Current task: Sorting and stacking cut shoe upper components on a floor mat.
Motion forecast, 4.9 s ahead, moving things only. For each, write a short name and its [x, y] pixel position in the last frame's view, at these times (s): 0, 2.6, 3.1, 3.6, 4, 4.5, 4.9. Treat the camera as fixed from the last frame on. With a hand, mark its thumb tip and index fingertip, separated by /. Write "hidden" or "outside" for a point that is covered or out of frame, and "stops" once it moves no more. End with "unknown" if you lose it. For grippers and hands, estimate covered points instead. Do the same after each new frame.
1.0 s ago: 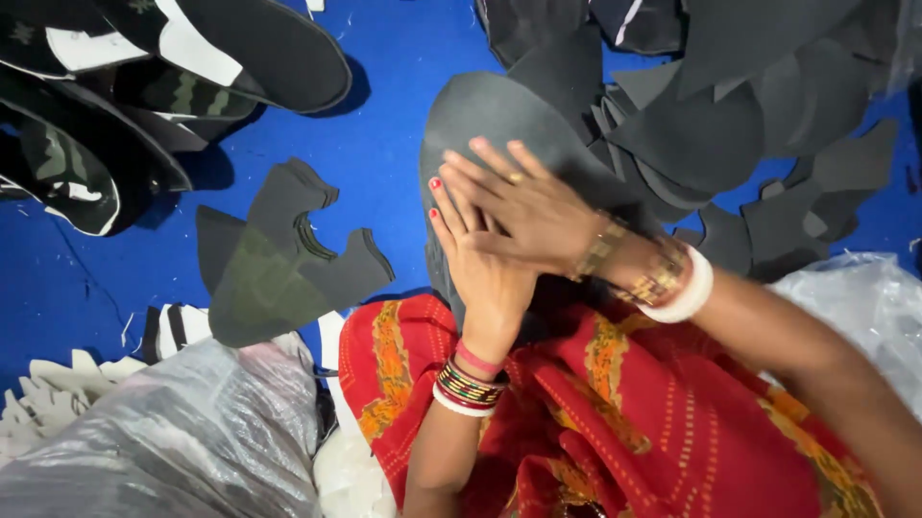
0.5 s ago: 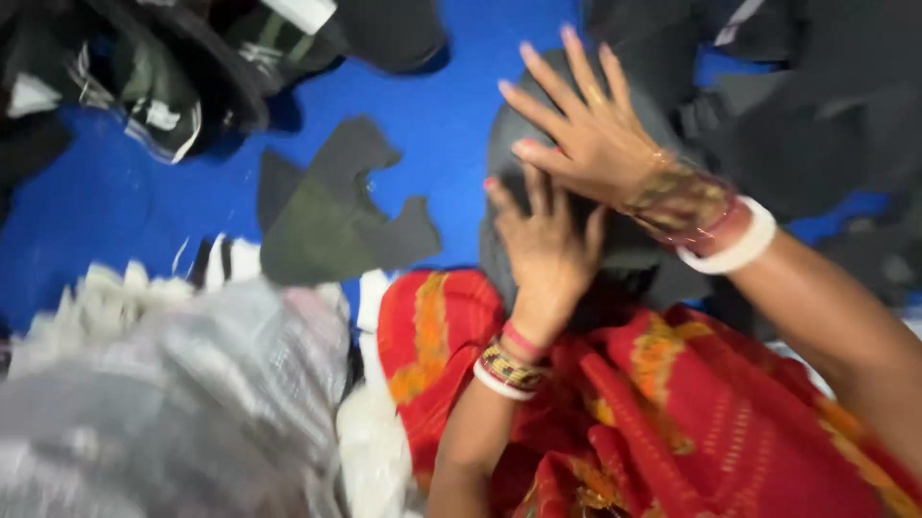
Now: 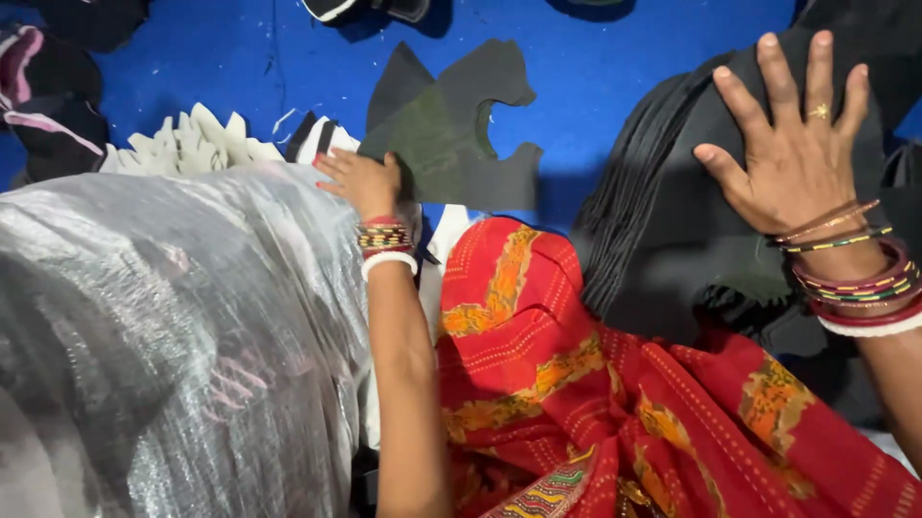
green and grey shoe upper: [444, 132] outside hidden hidden hidden hidden hidden
dark grey rounded lining piece: hidden hidden [756, 190] [758, 194] [757, 186] [752, 182] [793, 165]
left hand: [395, 153]/[335, 147] [827, 221]/[844, 54] [675, 210]/[664, 170] [684, 203]/[670, 153] [666, 190]/[656, 169] [641, 199]/[620, 191] [744, 255]/[746, 178]

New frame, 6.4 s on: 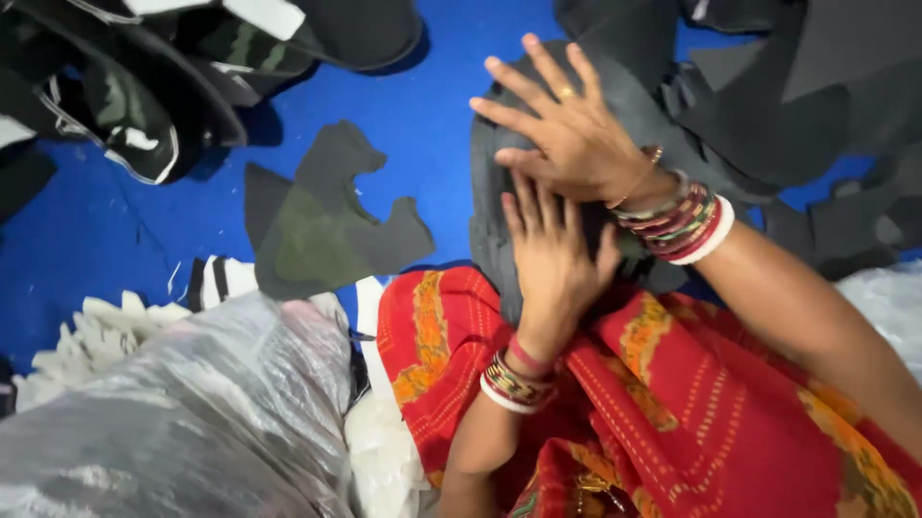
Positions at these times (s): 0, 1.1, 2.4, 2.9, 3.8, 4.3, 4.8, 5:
green and grey shoe upper: [326, 226] [293, 222] [218, 422] [194, 338] [605, 150] [595, 162] stops
green and grey shoe upper: hidden hidden [409, 317] [405, 274] stops
dark grey rounded lining piece: hidden hidden hidden hidden hidden [878, 31] [736, 39] [619, 87]
left hand: [610, 228]/[562, 175] [246, 249]/[224, 238] [340, 318]/[369, 318] [392, 325]/[370, 282] [556, 203]/[515, 172] [525, 226]/[463, 187] [620, 122]/[503, 1] [531, 149]/[516, 120]
right hand: [501, 156]/[481, 101] [483, 139]/[465, 78] [340, 363]/[292, 366] [442, 257]/[385, 253] [690, 99]/[692, 69] outside outside [676, 89]/[703, 23]

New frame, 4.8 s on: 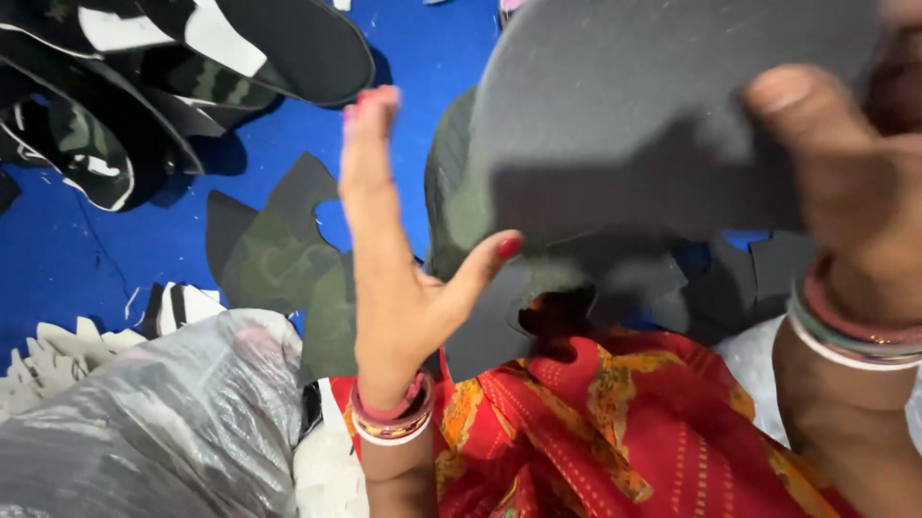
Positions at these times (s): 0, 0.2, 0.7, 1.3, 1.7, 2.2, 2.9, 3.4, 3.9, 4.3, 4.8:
dark grey rounded lining piece: [648, 115] [536, 157] [550, 213] [538, 215] [534, 210] [532, 206] [525, 192] [526, 177] stops
left hand: [516, 207]/[380, 100] [449, 214]/[438, 183] [527, 344]/[485, 248] [466, 276]/[441, 234] [462, 261]/[434, 220] [454, 249]/[437, 237] [447, 240]/[422, 237] [540, 237]/[491, 176] [551, 227]/[494, 176] [566, 230]/[516, 167] [562, 217]/[510, 172]
right hand: [828, 87]/[876, 38] [591, 161]/[615, 100] [567, 261]/[624, 151] [588, 219]/[606, 159] [575, 198]/[597, 135] [578, 198]/[603, 156] [592, 189]/[620, 167] [544, 264]/[567, 184] [484, 187]/[453, 144] [545, 181]/[538, 111] [482, 145]/[473, 106]

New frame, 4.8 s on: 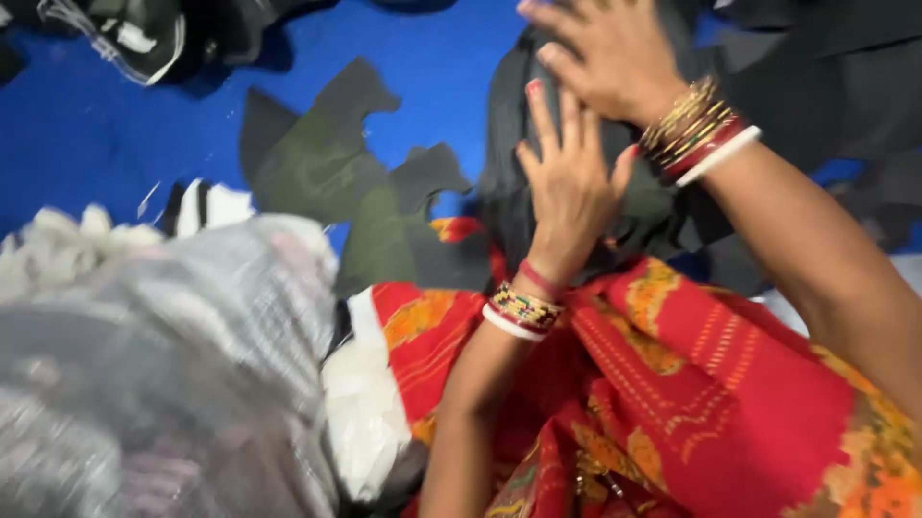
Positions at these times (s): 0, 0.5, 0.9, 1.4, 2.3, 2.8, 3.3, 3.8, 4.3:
green and grey shoe upper: [401, 233] [390, 233] [317, 178] [586, 128] [591, 153] [591, 153] [591, 153] [591, 153] hidden
dark grey rounded lining piece: hidden hidden hidden hidden [798, 119] [872, 91] outside [661, 76] [658, 137]
thin grey fabric scrap: hidden hidden hidden hidden outside outside [484, 7] stops
left hand: [621, 149]/[575, 95] [351, 289]/[355, 312] [329, 246]/[316, 241] [523, 120]/[491, 92] [624, 194]/[544, 64] outside outside [626, 228]/[628, 169] [554, 183]/[548, 147]
right hand: [552, 60]/[548, 18] [554, 52]/[549, 6] [552, 31]/outside [717, 137]/[745, 95] [778, 146]/[858, 139] unknown

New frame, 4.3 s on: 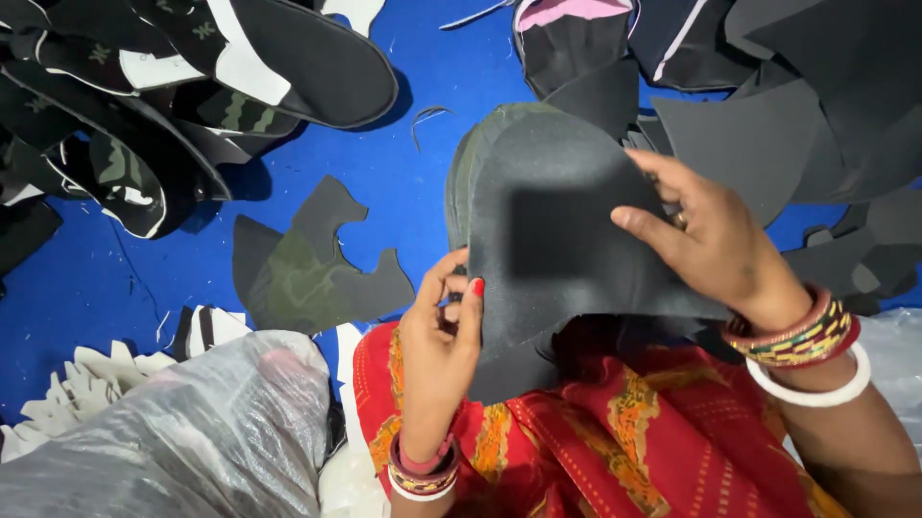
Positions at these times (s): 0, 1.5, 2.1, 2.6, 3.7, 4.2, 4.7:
green and grey shoe upper: [317, 270] [317, 270] [317, 270] [317, 270] [315, 246] [303, 239] [255, 300]
dark grey rounded lining piece: [569, 230] [536, 179] stops
left hand: [478, 286]/[470, 252] [448, 235]/[409, 222] [539, 247]/[502, 189] [548, 249]/[509, 197] [323, 258]/[324, 291] [320, 254]/[309, 260] [268, 357]/[157, 346]
right hand: [616, 220]/[631, 153] [605, 170]/[639, 130] [640, 233]/[703, 169] [478, 170]/[465, 100] [455, 185]/[436, 128] [446, 180]/[425, 122] [403, 202]/[379, 157]

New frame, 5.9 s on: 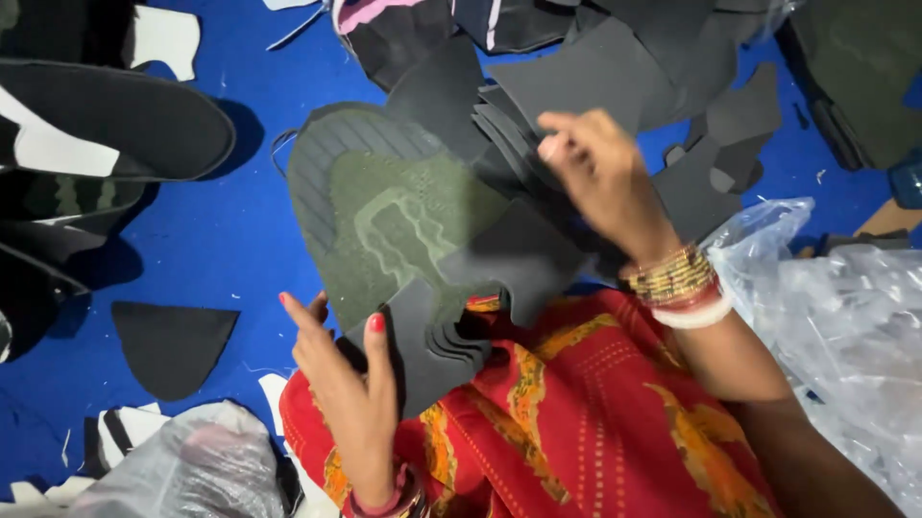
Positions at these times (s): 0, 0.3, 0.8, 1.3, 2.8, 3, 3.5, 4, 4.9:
dark grey rounded lining piece: [583, 86] [598, 90] [611, 57] [468, 192] [394, 199] [394, 197] [427, 169] stops
left hand: [379, 320]/[289, 292] [353, 323]/[282, 287] [340, 317]/[271, 275] [321, 298]/[281, 271] [307, 284]/[306, 273] [310, 282]/[309, 276] [435, 262]/[389, 206] [454, 249]/[396, 198] [460, 247]/[393, 203]
right hand: [547, 151]/[546, 123] [587, 168]/[593, 123] [649, 109]/[655, 102] [466, 229]/[480, 89] [452, 171]/[442, 140] [451, 170]/[443, 140] [394, 324]/[374, 224] [434, 299]/[442, 200] [359, 222]/[324, 180]

